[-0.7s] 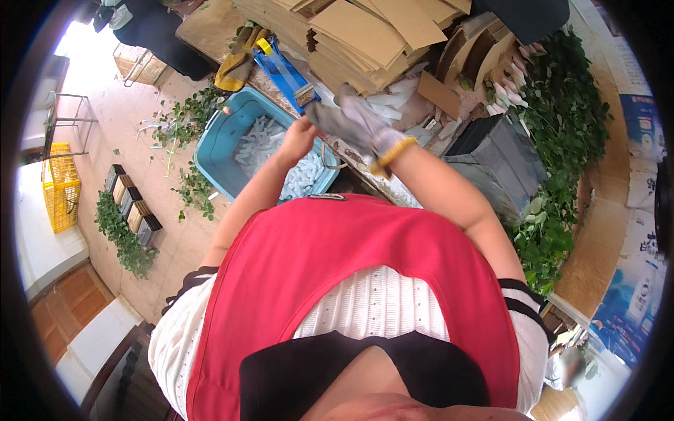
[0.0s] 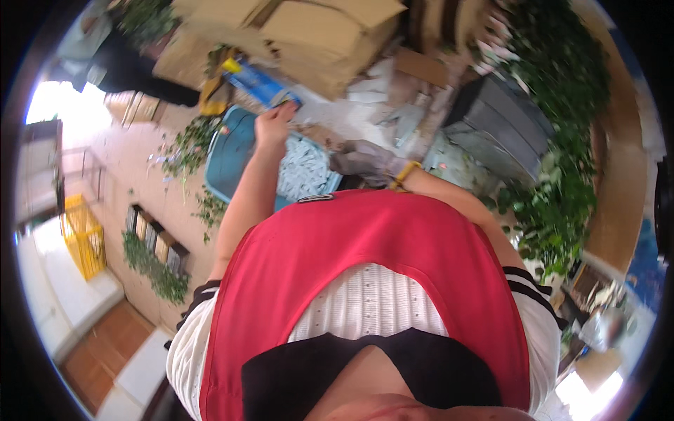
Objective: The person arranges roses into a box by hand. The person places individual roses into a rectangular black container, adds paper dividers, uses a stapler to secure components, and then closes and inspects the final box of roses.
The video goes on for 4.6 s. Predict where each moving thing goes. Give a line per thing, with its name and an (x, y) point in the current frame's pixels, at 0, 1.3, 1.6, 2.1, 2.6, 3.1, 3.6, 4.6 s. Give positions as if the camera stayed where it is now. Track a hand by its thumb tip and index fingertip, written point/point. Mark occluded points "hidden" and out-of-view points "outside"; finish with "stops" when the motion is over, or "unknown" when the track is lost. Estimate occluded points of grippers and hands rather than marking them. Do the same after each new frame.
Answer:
rose bouquet in black wrapping: (501, 128) (501, 128) (501, 128) (501, 128) (501, 128) (501, 128) (485, 118) (564, 142)
left hand: (289, 114)/(289, 108) (523, 110)/(523, 101) (471, 151)/(471, 147) (305, 140)/(304, 126) (292, 111)/(298, 116) (463, 104)/(476, 96) (457, 78)/(446, 55) (508, 48)/(515, 69)
right hand: (337, 164)/(332, 164) (492, 186)/(489, 181) (497, 180)/(498, 181) (302, 121)/(313, 113) (311, 144)/(316, 152) (488, 150)/(487, 154) (494, 145)/(500, 137) (569, 242)/(581, 237)

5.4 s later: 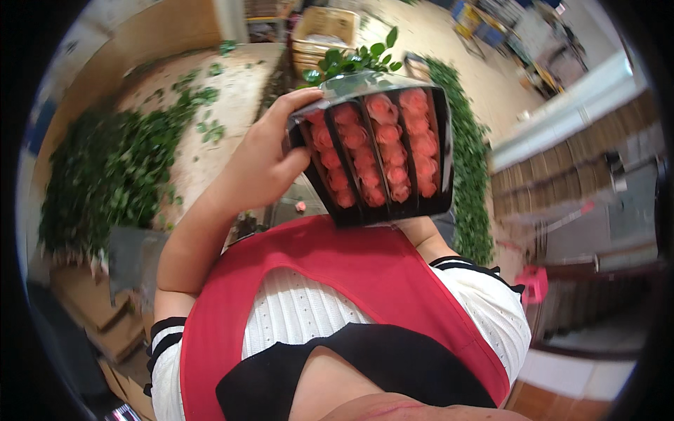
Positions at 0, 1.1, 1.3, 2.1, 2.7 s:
rose bouquet in black wrapping: (374, 145) (456, 292) (456, 290) (429, 259) (445, 247)
left hand: (292, 148)/(317, 94) (442, 256)/(459, 258) (434, 261)/(449, 263) (405, 236)/(399, 236) (310, 218)/(308, 217)
right hand: (370, 146)/(351, 145) (460, 303)/(453, 298) (462, 294)/(456, 290) (436, 266)/(430, 271) (439, 278)/(438, 282)

